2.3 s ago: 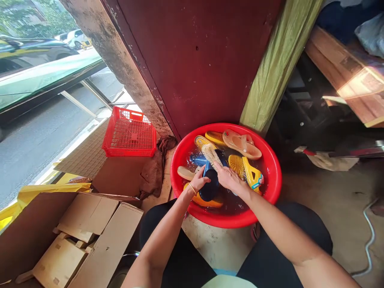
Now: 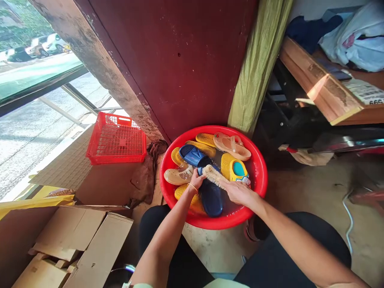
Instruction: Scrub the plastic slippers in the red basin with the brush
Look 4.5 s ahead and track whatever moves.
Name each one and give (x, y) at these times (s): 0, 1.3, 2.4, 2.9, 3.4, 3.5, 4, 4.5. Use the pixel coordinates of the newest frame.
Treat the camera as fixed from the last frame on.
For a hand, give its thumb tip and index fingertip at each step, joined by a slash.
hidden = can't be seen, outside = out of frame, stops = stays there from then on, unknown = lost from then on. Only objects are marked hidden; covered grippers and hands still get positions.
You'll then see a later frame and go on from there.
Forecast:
scrub brush with light blue handle: (220, 179) (231, 165) (227, 176) (229, 188) (232, 168) (231, 167) (244, 154) (233, 159)
large blue slipper: (209, 190) (211, 183) (191, 168) (189, 162) (192, 166) (191, 168) (197, 174) (198, 183)
yellow and teal cartoon slipper: (239, 172) (239, 172) (239, 172) (239, 172) (239, 172) (239, 172) (224, 161) (210, 160)
left hand: (208, 175)/(203, 171) (205, 179)/(202, 169) (175, 165)/(177, 161) (172, 161)/(175, 159) (181, 167)/(178, 156) (181, 169)/(179, 158) (200, 174)/(193, 162) (209, 182)/(198, 168)
right hand: (231, 191)/(219, 182) (243, 176)/(233, 166) (238, 186)/(227, 175) (236, 192)/(224, 184) (241, 183)/(234, 164) (240, 180)/(233, 164) (235, 155)/(240, 152) (225, 156)/(230, 156)

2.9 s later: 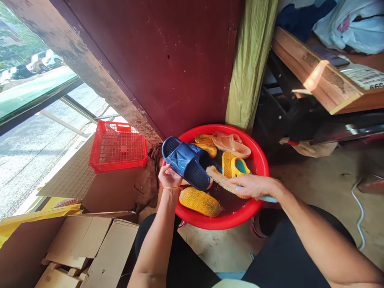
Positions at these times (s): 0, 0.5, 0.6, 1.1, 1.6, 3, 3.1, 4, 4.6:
scrub brush with light blue handle: (230, 186) (233, 166) (231, 164) (243, 151) (231, 157) (230, 150) (226, 155) (205, 154) (221, 157)
large blue slipper: (187, 163) (189, 168) (188, 169) (193, 175) (197, 184) (198, 193) stops
yellow and teal cartoon slipper: (241, 172) (241, 172) (241, 172) (222, 160) (208, 159) (203, 159) (199, 161) (185, 163) (178, 164)
left hand: (171, 163)/(173, 161) (180, 168)/(176, 157) (181, 170)/(178, 160) (199, 173)/(192, 162) (209, 181)/(198, 167) (208, 171)/(203, 162) (209, 173)/(206, 159) unknown
right hand: (237, 190)/(225, 182) (242, 180)/(234, 161) (241, 177)/(234, 161) (233, 152)/(238, 149) (224, 154)/(228, 154) (220, 152)/(221, 149) (219, 153)/(219, 152) (215, 170)/(207, 158) (229, 167)/(221, 159)

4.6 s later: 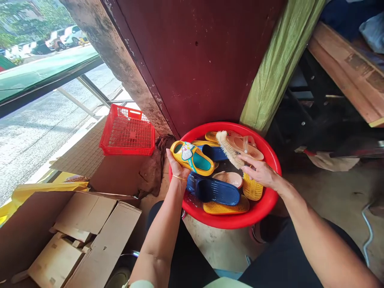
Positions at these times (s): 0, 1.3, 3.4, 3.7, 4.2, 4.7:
scrub brush with light blue handle: (233, 157) (219, 173) hidden (246, 173) (233, 167) (249, 146)
yellow and teal cartoon slipper: (192, 158) (203, 161) (217, 171) (218, 172) (220, 175) (234, 179)
yellow and teal cartoon slipper: (252, 187) (252, 187) (252, 187) (252, 187) (252, 187) (249, 168)
left hand: (166, 149)/(181, 143) (180, 152)/(191, 149) (203, 167)/(199, 167) (203, 168)/(199, 167) (205, 169)/(200, 170) (205, 167)/(203, 162)
right hand: (241, 168)/(233, 159) (230, 181)/(219, 175) unknown

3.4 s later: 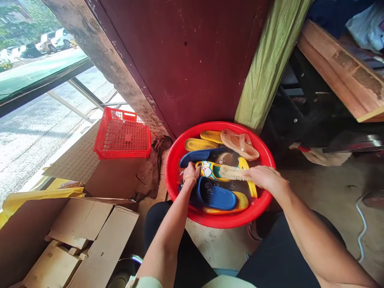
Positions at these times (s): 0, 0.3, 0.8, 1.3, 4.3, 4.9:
scrub brush with light blue handle: hidden (241, 172) (229, 166) (243, 146) (218, 187) (220, 155)
yellow and teal cartoon slipper: (212, 171) (214, 173) (215, 176) (229, 181) stops
yellow and teal cartoon slipper: (248, 178) (248, 178) (248, 178) (242, 168) (190, 159) (202, 165)
left hand: (199, 167)/(196, 167) (199, 168)/(195, 168) (201, 169)/(196, 170) (200, 167)/(198, 162) (185, 154)/(196, 153) (194, 156)/(204, 157)

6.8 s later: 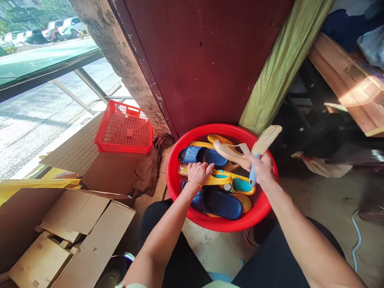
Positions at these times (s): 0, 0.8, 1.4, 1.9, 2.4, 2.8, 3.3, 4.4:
scrub brush with light blue handle: (259, 149) (230, 167) (225, 171) (244, 163) (228, 149) (237, 153) (234, 175) (229, 163)
yellow and teal cartoon slipper: (210, 176) (220, 180) stops
beige plastic sandal: (234, 155) (201, 159) (209, 165) (204, 161) (212, 161) (214, 162) (198, 155) (210, 164)
left hand: (213, 166)/(209, 168) (188, 147)/(208, 151) (202, 153)/(211, 154) (204, 150)/(205, 149) (215, 157)/(213, 154) (209, 152)/(218, 156) (185, 147)/(195, 145) (199, 151)/(210, 150)
right hand: (246, 155)/(253, 154) (239, 179)/(232, 167) (219, 175)/(213, 174) (249, 177)/(239, 166) (232, 162)/(227, 151) (238, 168)/(235, 156) (247, 189)/(234, 180) (234, 180)/(226, 169)

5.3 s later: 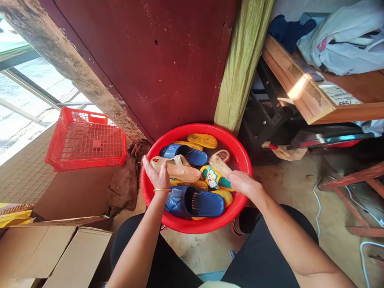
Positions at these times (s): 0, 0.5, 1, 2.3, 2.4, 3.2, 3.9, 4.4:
scrub brush with light blue handle: (223, 160) (232, 159) (223, 165) (222, 164) (222, 164) (226, 160) (202, 154) (209, 171)
beige plastic sandal: (179, 173) (176, 177) (178, 181) (185, 179) stops
yellow and navy cartoon slipper: (188, 146) (188, 146) (188, 146) (186, 148) (186, 148) hidden (192, 161) (173, 160)

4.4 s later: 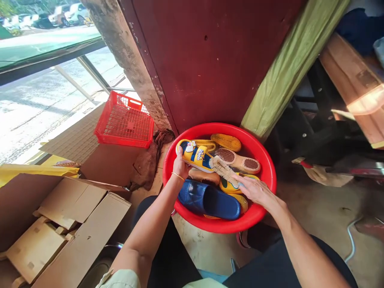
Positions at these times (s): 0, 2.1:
scrub brush with light blue handle: (228, 174) (236, 167)
left hand: (181, 147)/(190, 150) (184, 156)/(182, 153)
right hand: (240, 186)/(231, 174) (245, 178)/(236, 169)

